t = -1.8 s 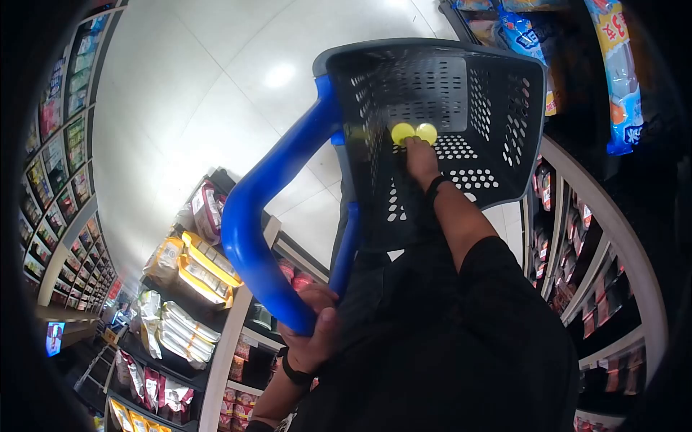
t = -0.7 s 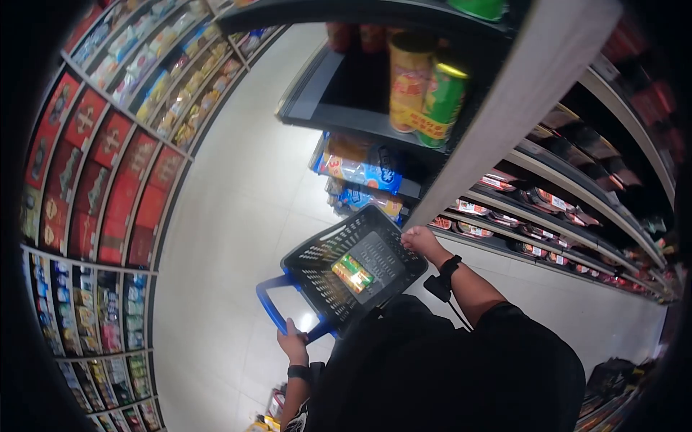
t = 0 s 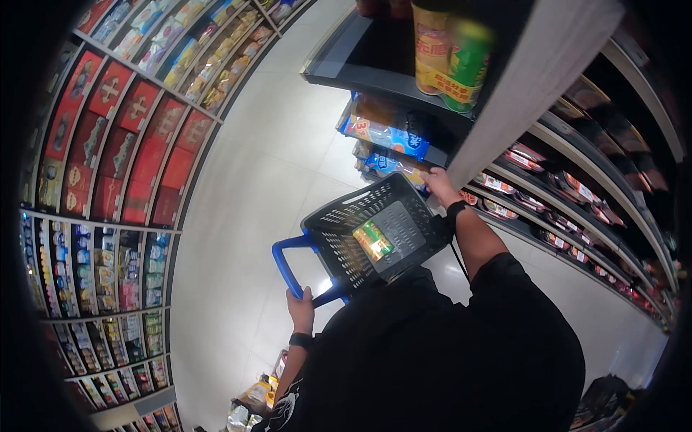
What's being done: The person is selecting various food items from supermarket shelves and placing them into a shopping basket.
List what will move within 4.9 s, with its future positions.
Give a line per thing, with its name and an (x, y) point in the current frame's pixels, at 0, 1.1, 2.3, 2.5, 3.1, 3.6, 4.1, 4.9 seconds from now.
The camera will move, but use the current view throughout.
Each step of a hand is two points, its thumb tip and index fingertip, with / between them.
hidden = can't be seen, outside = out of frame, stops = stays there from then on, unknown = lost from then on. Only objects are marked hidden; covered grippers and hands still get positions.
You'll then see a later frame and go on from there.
black shopping basket with blue handle: (373, 235) (369, 230) (279, 307) stops
blue bag of ice pops: (384, 134) (376, 126) (350, 243) (341, 247) (342, 250) (345, 252) (349, 252) (336, 246)
left hand: (307, 287)/(302, 290) (318, 300)/(308, 298) (330, 287)/(335, 256) (320, 282)/(327, 256) (321, 288)/(328, 264) (322, 287)/(331, 267) (324, 292)/(334, 270) (323, 300)/(325, 266)
right hand: (421, 173)/(424, 175) (399, 115)/(400, 122) (400, 209)/(360, 217) (361, 288)/(358, 256) (362, 281)/(359, 265) (357, 277)/(358, 263) (357, 276)/(356, 262) (331, 235)/(340, 167)

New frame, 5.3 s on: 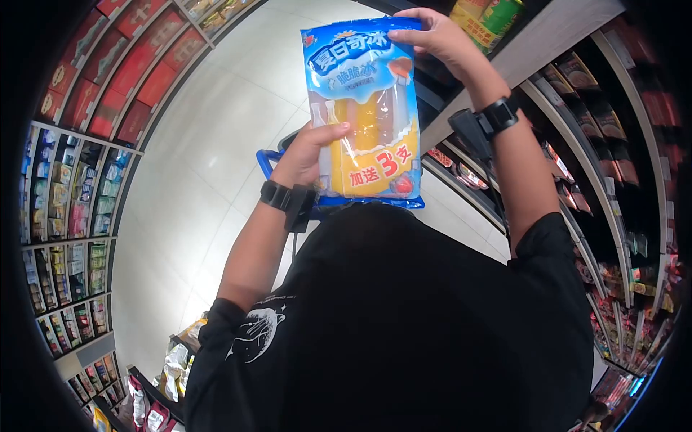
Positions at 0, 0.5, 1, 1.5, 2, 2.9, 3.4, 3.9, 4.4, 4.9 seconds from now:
black shopping basket with blue handle: (294, 146) (294, 146) (294, 146) (294, 146) (332, 110) (341, 131) (354, 116) (363, 144) (362, 195) (437, 254)
blue bag of ice pops: (364, 113) (362, 111) (372, 116) (379, 101) (376, 126) (420, 218) stops
left hand: (348, 126)/(356, 109) (351, 130)/(357, 111) (358, 144)/(361, 121) (303, 153)/(287, 136) (275, 163)/(258, 159) (281, 160)/(269, 160) (286, 160)/(272, 161) (283, 153)/(277, 148) (301, 136)/(296, 132) (391, 190)/(385, 187)
right hand: (392, 37)/(393, 21) (401, 43)/(400, 32) (398, 88)/(401, 89) (381, 94)/(374, 89) (381, 128)/(382, 127) (375, 171)/(374, 173) (381, 162)/(381, 165) (417, 237)/(421, 235) (399, 298)/(400, 296) (409, 314)/(406, 312)

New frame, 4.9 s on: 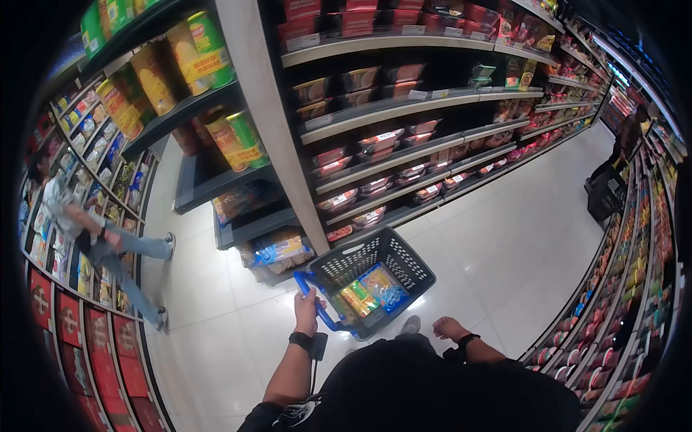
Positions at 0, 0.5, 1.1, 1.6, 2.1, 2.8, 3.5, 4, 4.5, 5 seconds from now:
black shopping basket with blue handle: (371, 283) (451, 234) (432, 190) (404, 177) (412, 174) (414, 174) (428, 152) stops
black and red rice meal box: (359, 80) (359, 80) (359, 80) (359, 80) (359, 80) (360, 83) (379, 154) (386, 170) (393, 169) (396, 169)
left hand: (313, 289)/(311, 291) (364, 247)/(367, 258) (358, 226)/(362, 236) (354, 219)/(357, 227) (356, 220)/(358, 227) (357, 219)/(360, 227) (376, 165)/(366, 169) (382, 175)/(366, 174) unknown
right hand: (435, 325)/(433, 326) (475, 314)/(474, 313) (486, 294)/(485, 296) (448, 172)/(447, 176) (378, 61)/(378, 68) (376, 62)/(372, 76) (410, 147)/(398, 149) (413, 154)/(400, 154) (418, 154)/(404, 151) (421, 155)/(406, 151)

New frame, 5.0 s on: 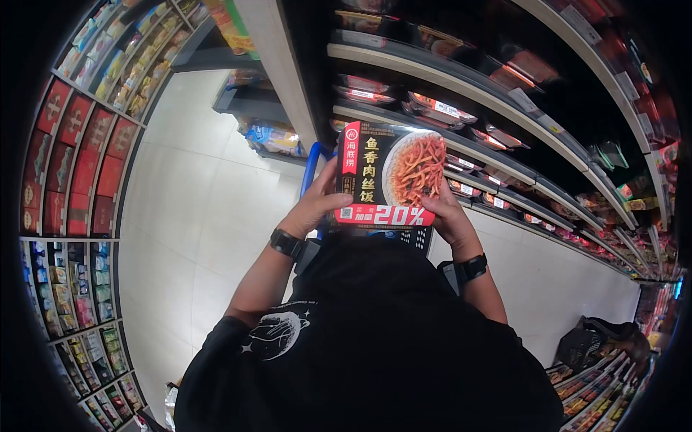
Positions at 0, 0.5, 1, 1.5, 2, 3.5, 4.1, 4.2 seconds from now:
black and red rice meal box: (390, 176) (400, 170) (406, 168) (407, 166) (403, 162) (402, 211) stops
left hand: (352, 198)/(351, 155) (364, 200)/(348, 135) (365, 206)/(346, 122) (366, 207)/(346, 122) (357, 181)/(353, 141) (375, 161)/(387, 155) (364, 159)/(384, 155) (364, 158)/(385, 156)
right hand: (425, 198)/(424, 165) (438, 174)/(436, 150) (450, 172)/(447, 146) (454, 171)/(449, 144) (449, 169)/(441, 151) (403, 190)/(381, 189) stops

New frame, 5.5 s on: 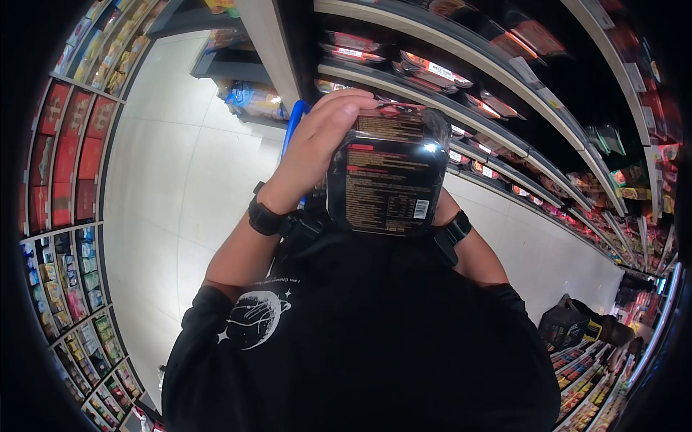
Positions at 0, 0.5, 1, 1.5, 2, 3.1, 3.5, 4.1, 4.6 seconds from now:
black shopping basket with blue handle: (316, 197) (316, 197) (316, 197) (316, 197) (390, 152) (386, 150) (382, 179) stops
black and red rice meal box: (388, 173) (335, 156) (364, 155) (387, 151) (401, 191) (371, 178) stops
orange and white chicken rice meal tray: (537, 38) (537, 38) (537, 38) (537, 38) (537, 38) (537, 38) (537, 38) (537, 38) (524, 27)
left hand: (348, 104)/(374, 106) (334, 119)/(352, 122) (332, 98)/(361, 105) (377, 135)/(373, 120) (301, 155)/(296, 156) (298, 158)/(292, 159) (305, 144)/(298, 128) (517, 1)/(505, 11) (511, 10)/(494, 5)
right hand: (391, 155)/(368, 154) (379, 150)/(355, 157) (409, 159)/(394, 137) (431, 169)/(420, 155) (417, 191)/(425, 188) (384, 198)/(383, 195) (422, 229)/(419, 228) (402, 315)/(398, 314) (395, 326)/(393, 325)

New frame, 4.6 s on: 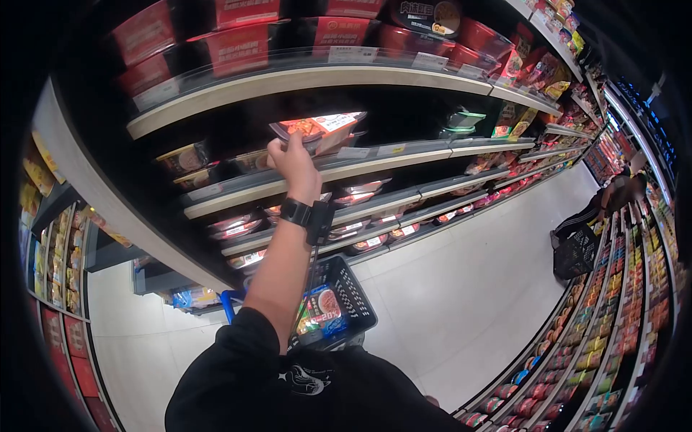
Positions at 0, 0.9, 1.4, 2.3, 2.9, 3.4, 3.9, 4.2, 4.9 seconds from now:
orange and white chicken rice meal tray: (318, 132) (312, 289) (296, 317) (312, 328) (313, 329) (318, 324) (312, 342) (312, 335) (315, 346)
left hand: (297, 133)/(287, 137) (264, 305)/(277, 289) (257, 352)/(259, 311) (282, 377)/(280, 331) (283, 376)/(284, 333) (277, 356)/(258, 318) (271, 337)/(247, 324) (235, 322)/(256, 308) (254, 370)/(254, 317)
right hand: (419, 399)/(418, 398) (380, 304)/(363, 287) (353, 323)/(345, 294) (381, 317)/(362, 299) (382, 319)/(363, 302) (395, 301)/(349, 304) (359, 332)/(354, 297) (361, 341)/(362, 292) (368, 358)/(367, 306)

